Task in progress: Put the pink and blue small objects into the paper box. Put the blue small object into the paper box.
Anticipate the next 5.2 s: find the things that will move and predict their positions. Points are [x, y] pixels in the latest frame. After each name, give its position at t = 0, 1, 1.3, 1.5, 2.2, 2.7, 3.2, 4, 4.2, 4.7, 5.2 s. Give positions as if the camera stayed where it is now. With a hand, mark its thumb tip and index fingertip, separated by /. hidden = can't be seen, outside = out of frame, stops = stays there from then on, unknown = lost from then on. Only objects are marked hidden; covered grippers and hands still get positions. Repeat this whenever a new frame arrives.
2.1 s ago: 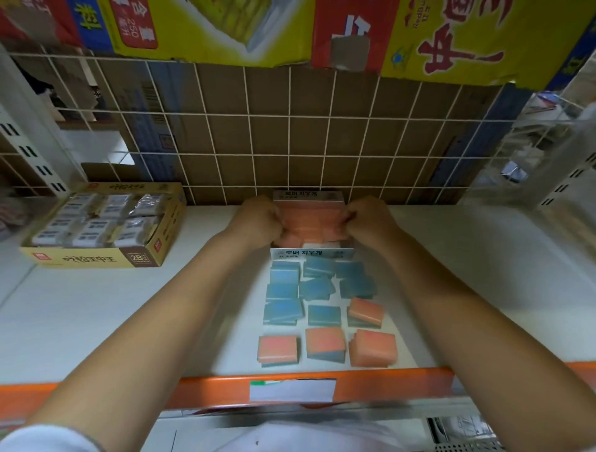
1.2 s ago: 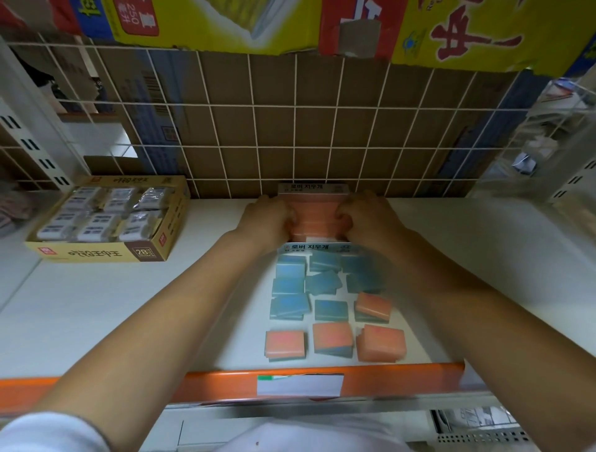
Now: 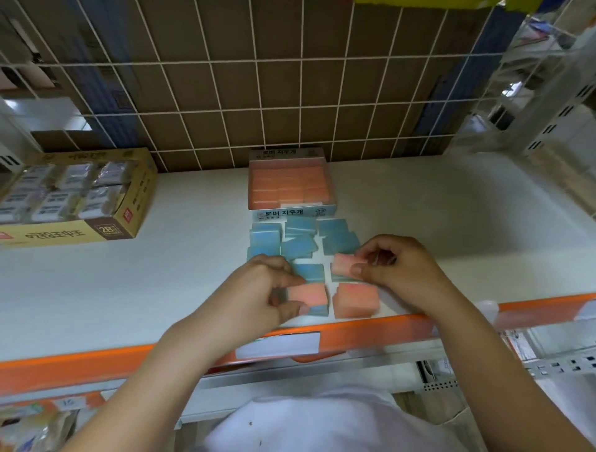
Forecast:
pink eraser: [307, 294] [289, 223] [283, 186] [297, 169] hidden hidden hidden hidden hidden hidden hidden
pink eraser: [348, 266] [326, 227] [337, 204] [343, 196] [345, 205] hidden hidden hidden hidden hidden hidden
pink eraser: [260, 308] [260, 308] [260, 308] [260, 308] [260, 308] [260, 308] [260, 308] [262, 308] [261, 281] [269, 188] [272, 195]
pink eraser: [358, 298] [358, 298] [358, 298] [358, 298] [358, 298] [358, 298] [358, 298] [359, 292] [351, 270] [319, 189] [310, 194]
left hand: [311, 304]/[312, 276] [305, 235]/[293, 216] [291, 196]/[294, 166] [304, 166]/[297, 153] [296, 200]/[301, 199] [276, 199]/[293, 199] [269, 208]/[276, 196] [258, 305]/[258, 294] [252, 280]/[255, 271] [262, 180]/[267, 175] [263, 200]/[264, 205]
right hand: [350, 270]/[353, 259] [322, 232]/[330, 219] [333, 205]/[342, 196] [341, 195]/[350, 191] [348, 203]/[351, 200] [321, 195]/[323, 193] [328, 204]/[328, 199] [364, 294]/[361, 283] [356, 271]/[355, 265] [319, 186]/[320, 177] [320, 188]/[308, 185]

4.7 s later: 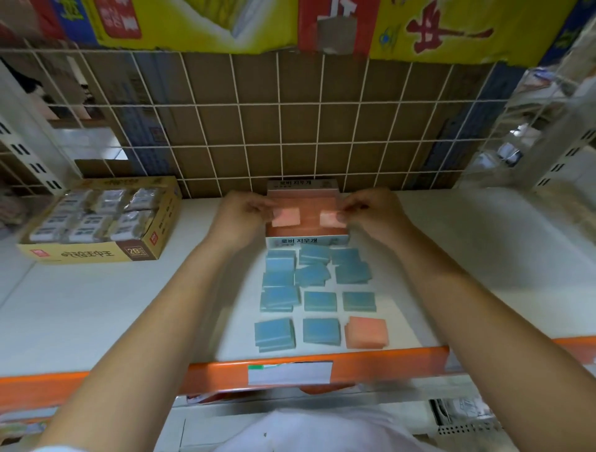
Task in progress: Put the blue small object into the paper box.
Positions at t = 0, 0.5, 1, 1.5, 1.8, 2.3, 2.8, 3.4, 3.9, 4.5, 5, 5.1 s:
pink eraser: [367, 331] [367, 331] [367, 331] [380, 323] [387, 320] [373, 278] [314, 217] [305, 225] [305, 228] stops
pink eraser: hidden hidden hidden [365, 338] [367, 335] [330, 271] [280, 213] [282, 219] stops
left hand: [279, 210]/[285, 205] [279, 228]/[280, 232] [310, 264]/[312, 255] [355, 325]/[356, 303] [364, 334]/[358, 322] [322, 274]/[331, 262] [279, 212]/[280, 204] [278, 214]/[281, 214] [274, 215]/[281, 215] [277, 212]/[280, 218] [262, 281]/[263, 284] [265, 312]/[264, 314]
right hand: [333, 217]/[334, 208] [333, 218]/[322, 215] [358, 262]/[353, 260] [380, 327]/[381, 316] [386, 320]/[387, 313] [372, 278]/[375, 268] [310, 213]/[312, 209] [302, 224]/[304, 218] [308, 224]/[306, 222] [309, 227]/[309, 224] [358, 298]/[353, 297] [364, 321]/[363, 315]

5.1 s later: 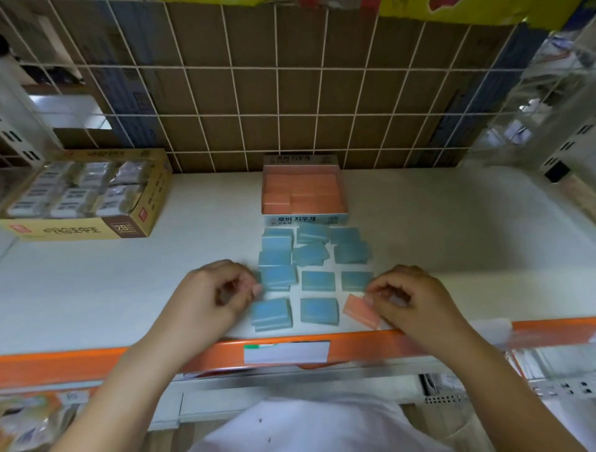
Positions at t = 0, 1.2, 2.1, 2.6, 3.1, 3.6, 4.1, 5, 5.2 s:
pink eraser: [362, 310] [335, 192] [328, 196] [328, 198] [329, 200] [329, 200] [329, 200] hidden hidden
blue eraser: [271, 310] [294, 185] [303, 197] stops
blue eraser: [278, 275] [278, 275] [278, 275] [278, 275] [278, 275] [278, 279] [291, 246] [283, 207] [279, 165]
blue eraser: [351, 252] [351, 252] [351, 252] [351, 252] [351, 252] [356, 264] [346, 254] [327, 208] [324, 167]
left hand: [262, 292]/[261, 295] [290, 181]/[288, 174] [291, 193]/[298, 187] [295, 201]/[296, 201] [268, 248]/[269, 250] [277, 288]/[276, 274] [291, 255]/[290, 234] [289, 223]/[289, 187] [276, 170]/[273, 135]
right hand: [363, 301]/[362, 296] [332, 186]/[332, 179] [332, 188]/[321, 180] [322, 193]/[311, 189] [356, 244]/[351, 238] [361, 267]/[357, 258] [352, 255]/[348, 240] [337, 213]/[337, 187] [327, 166]/[324, 149]

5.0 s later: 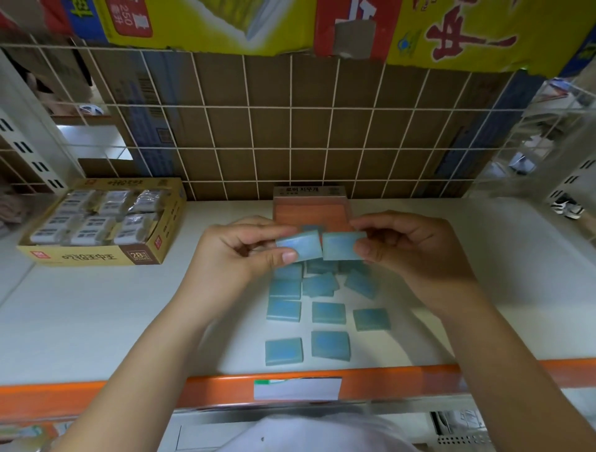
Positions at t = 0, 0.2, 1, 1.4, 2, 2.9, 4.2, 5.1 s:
blue eraser: [301, 246] [294, 200] [293, 217] stops
blue eraser: [343, 246] [337, 202] [315, 217] stops
blue eraser: [284, 309] [284, 309] [284, 309] [284, 309] [285, 310] [307, 294] [291, 207] [293, 208]
blue eraser: [361, 284] [361, 284] [361, 284] [361, 284] [361, 284] [348, 297] [335, 217] [335, 218]
left hand: [303, 257]/[304, 223] [290, 203]/[288, 171] [284, 208]/[290, 208] [283, 206]/[291, 197] [279, 310]/[282, 297] [306, 309]/[300, 275] [280, 197]/[287, 197] [281, 195]/[286, 197]
right hand: [351, 249]/[352, 224] [339, 200]/[337, 185] [318, 207]/[314, 207] [327, 209]/[317, 203] [368, 280]/[367, 273] [358, 297]/[361, 290] [332, 207]/[334, 206] [331, 209]/[329, 205]

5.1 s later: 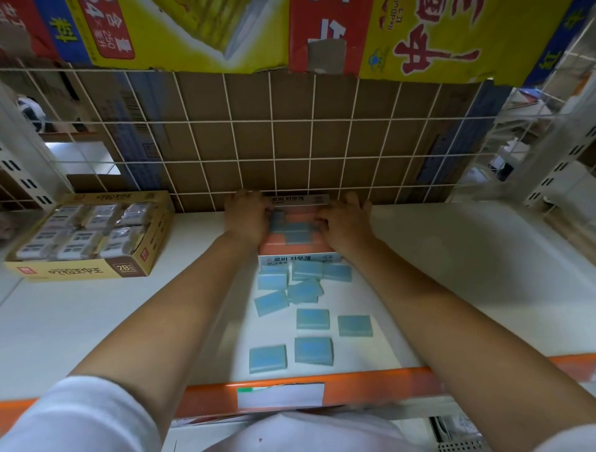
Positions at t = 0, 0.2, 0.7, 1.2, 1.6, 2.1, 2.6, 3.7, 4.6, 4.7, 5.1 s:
blue eraser: [271, 302] [271, 302] [273, 302] [285, 297] [293, 301] [288, 254] [303, 210] [298, 215] stops
blue eraser: [337, 272] [337, 272] [336, 274] [340, 293] [338, 297] [330, 246] [330, 211] [319, 214] stops
left hand: [266, 204]/[272, 206] [262, 211]/[272, 208] [276, 309]/[273, 282] [298, 313]/[291, 283] [304, 323]/[305, 277] [289, 258]/[291, 240] [295, 207]/[297, 198] [289, 210]/[271, 191] [263, 272]/[261, 269] [270, 281]/[268, 268] [269, 283]/[264, 274]
right hand: [315, 217]/[314, 213] [327, 224]/[318, 215] [338, 273]/[339, 266] [340, 304]/[340, 279] [335, 313]/[334, 273] [328, 253]/[329, 238] [332, 212]/[335, 200] [325, 210]/[325, 202] [328, 260]/[322, 263] [321, 260]/[320, 272] [316, 266]/[319, 263]

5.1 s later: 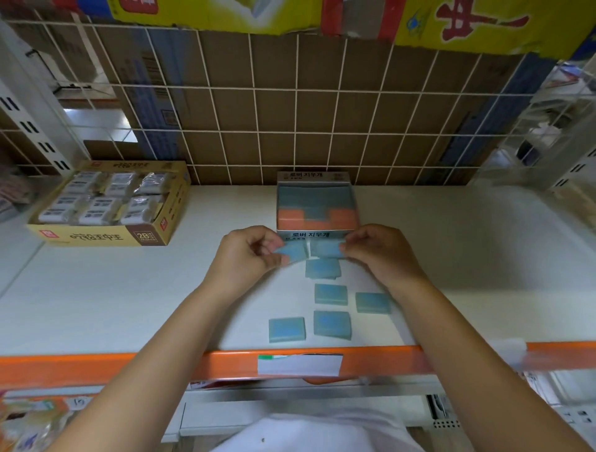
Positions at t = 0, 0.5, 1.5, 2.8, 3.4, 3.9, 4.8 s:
blue eraser: [292, 253] [303, 238] [287, 210] [292, 222] [292, 222] [292, 222] hidden
blue eraser: [328, 248] [346, 236] [360, 196] [319, 222] [319, 222] [319, 222] hidden
blue eraser: hidden hidden [293, 246] [293, 246] [290, 248] [306, 252] [319, 228]
blue eraser: [322, 267] [322, 267] [322, 267] [322, 267] [323, 268] [339, 250] [353, 220]
left hand: [288, 257]/[285, 248] [298, 252]/[297, 227] [285, 212]/[282, 202] [271, 216]/[276, 214] [288, 252]/[275, 246] [303, 260]/[301, 242] [312, 232]/[312, 219]
right hand: [337, 242]/[339, 240] [355, 234]/[356, 214] [359, 196]/[353, 183] [332, 238]/[327, 237] [330, 273]/[337, 265] [347, 248]/[333, 221] [354, 221]/[339, 198]

